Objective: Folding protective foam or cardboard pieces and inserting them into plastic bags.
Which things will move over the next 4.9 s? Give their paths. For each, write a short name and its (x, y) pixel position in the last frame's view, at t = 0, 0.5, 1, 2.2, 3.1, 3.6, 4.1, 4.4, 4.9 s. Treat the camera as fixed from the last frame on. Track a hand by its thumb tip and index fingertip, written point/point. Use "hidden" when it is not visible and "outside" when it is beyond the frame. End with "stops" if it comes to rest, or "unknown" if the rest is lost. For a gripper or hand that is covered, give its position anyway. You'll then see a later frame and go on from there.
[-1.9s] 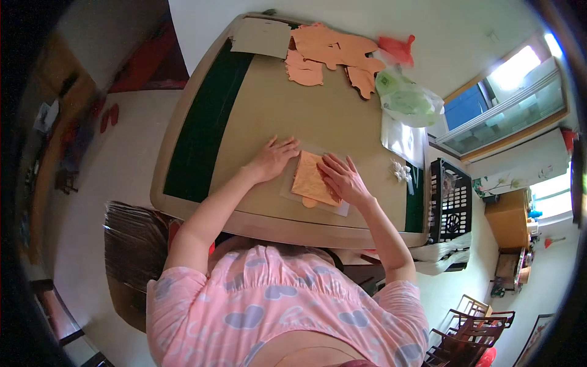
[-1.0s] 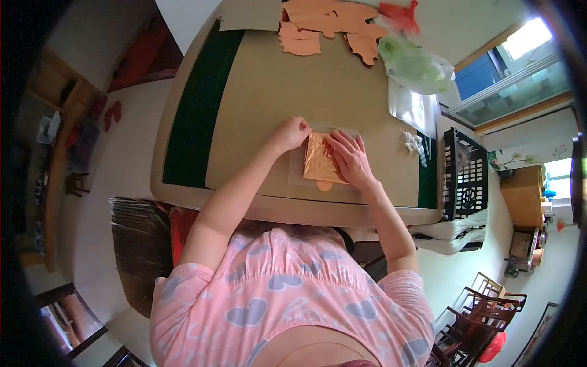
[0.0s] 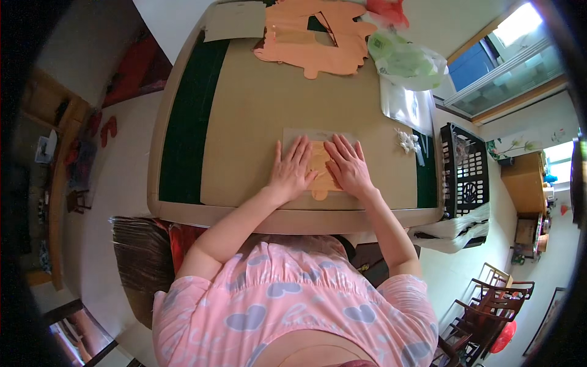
small white ribbon bundle: hidden hidden hidden hidden hidden hidden (406, 145) (348, 166) (328, 177)
left hand: (315, 173)/(308, 143) (305, 165)/(292, 137) (317, 172)/(314, 144) (321, 186)/(324, 154) (315, 172)/(322, 151) (313, 173)/(322, 153) unknown

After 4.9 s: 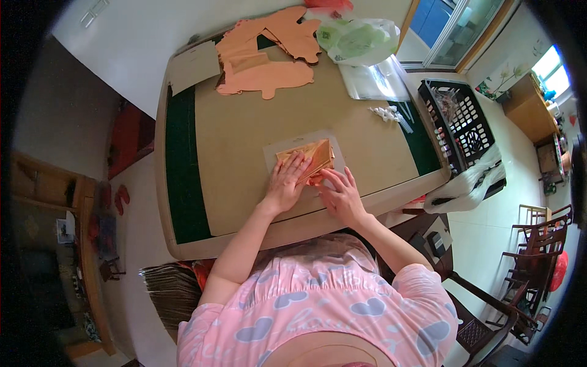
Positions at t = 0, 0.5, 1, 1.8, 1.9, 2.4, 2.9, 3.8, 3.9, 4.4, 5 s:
left hand: (305, 181)/(308, 159) (303, 173)/(306, 155) (302, 172)/(302, 154) (308, 181)/(309, 157) (309, 181)/(310, 157) (316, 188)/(313, 160) (290, 167)/(283, 149) (309, 167)/(296, 141) (311, 171)/(296, 141) (300, 172)/(287, 149) (311, 177)/(303, 151)
right hand: (325, 193)/(321, 182) (315, 164)/(319, 159) (312, 165)/(313, 157) (322, 185)/(316, 171) (323, 187)/(318, 173) (362, 163)/(350, 150) unknown

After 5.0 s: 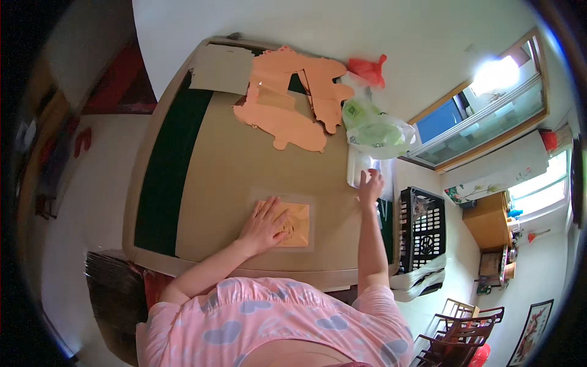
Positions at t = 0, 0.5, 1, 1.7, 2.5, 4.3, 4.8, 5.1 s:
folded rose-gold foil balloon: (283, 224) (285, 224) (285, 223) (293, 223) (300, 223) (285, 216) stops
grey backing card: (281, 222) (283, 222) (283, 222) (290, 222) (297, 223) (283, 218) stops
clear plastic bag with printed warning: hidden (373, 171) (372, 168) (286, 167) (285, 165) (285, 179) (282, 182) (281, 182)
right hand: (363, 172)/(369, 171) (365, 172)/(369, 171) (376, 171)/(374, 169) (320, 184)/(320, 178) (324, 223)/(324, 221) (308, 215)/(325, 195) (310, 216)/(326, 198) (301, 245)/(296, 223)

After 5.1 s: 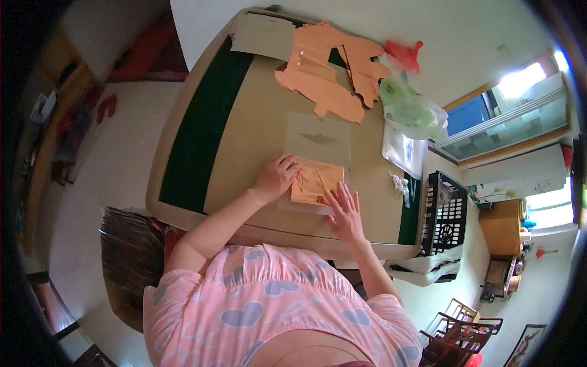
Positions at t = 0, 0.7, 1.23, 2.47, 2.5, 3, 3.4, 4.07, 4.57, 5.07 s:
folded rose-gold foil balloon: (317, 183) (320, 177) (320, 177) (319, 159) (320, 159) (317, 161) (317, 152) (314, 160) (307, 167) (304, 175)
grey backing card: (316, 184) (316, 181) (316, 180) (314, 159) (316, 159) (314, 160) (310, 152) (310, 159) (304, 165) (302, 172)
clear plastic bag with printed warning: (317, 149) (318, 149) (319, 148) (320, 143) (321, 144) (315, 147) (311, 150) (310, 162) (304, 167) (302, 173)
left hand: (294, 175)/(298, 165) (294, 173)/(299, 163) (293, 171)/(298, 162) (315, 167)/(317, 157) (316, 168)/(318, 159) (311, 162)/(307, 151) (314, 176)/(321, 176) (306, 217)/(313, 204) (301, 213)/(306, 203) (304, 186)/(311, 176)
right hand: (331, 214)/(330, 190) (328, 207)/(320, 191) (330, 222)/(325, 211) (328, 190)/(320, 171) (328, 189)/(321, 170) (322, 182)/(318, 170) (324, 186)/(319, 169) (314, 192)/(314, 187) (320, 199)/(321, 193) (388, 200)/(389, 198)

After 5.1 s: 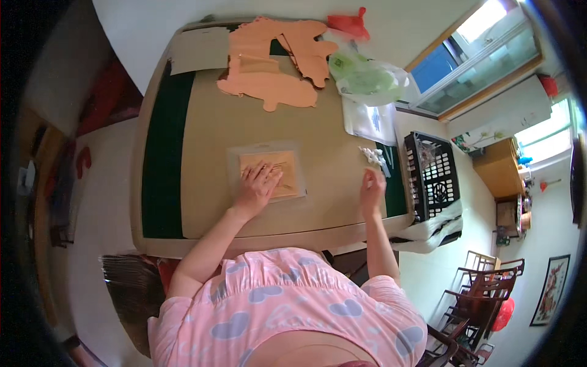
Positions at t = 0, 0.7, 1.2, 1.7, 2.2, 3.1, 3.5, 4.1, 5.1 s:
folded rose-gold foil balloon: (270, 174) (270, 174) (270, 174) (272, 173) (270, 172) (271, 164) (271, 162) (278, 166) (278, 177)
translucent plastic straw: (382, 162) (307, 202) (304, 185) (301, 180) (301, 179) (303, 169) (302, 167) (306, 168) (305, 175)
left hand: (273, 185)/(277, 173) (271, 206)/(276, 190) (270, 207)/(272, 184) (251, 206)/(241, 180) (251, 204)/(240, 179) (254, 201)/(240, 173) (251, 196)/(240, 168) (247, 191)/(241, 171) (247, 190)/(242, 171)
right hand: (365, 175)/(365, 173) (324, 205)/(325, 204) (308, 203)/(307, 197) (275, 214)/(265, 197) (276, 215)/(265, 198) (277, 207)/(268, 187) (266, 202)/(263, 183) (278, 198)/(266, 184) (281, 202)/(269, 187)

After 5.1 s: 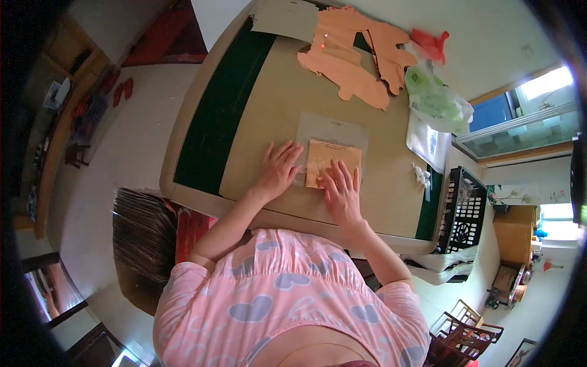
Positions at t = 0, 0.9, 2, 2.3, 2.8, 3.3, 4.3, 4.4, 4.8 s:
left hand: (297, 168)/(300, 148) (305, 190)/(307, 174) (305, 190)/(304, 177) (302, 188)/(302, 174) (308, 162)/(313, 149) (311, 159)/(313, 142) stops
right hand: (328, 191)/(323, 172) (323, 184)/(319, 162) (319, 160)/(319, 142) (320, 159)/(320, 142) (319, 159)/(320, 141) (325, 158)/(324, 142) (353, 180)/(363, 160) (348, 194)/(362, 170) (359, 195)/(367, 189)

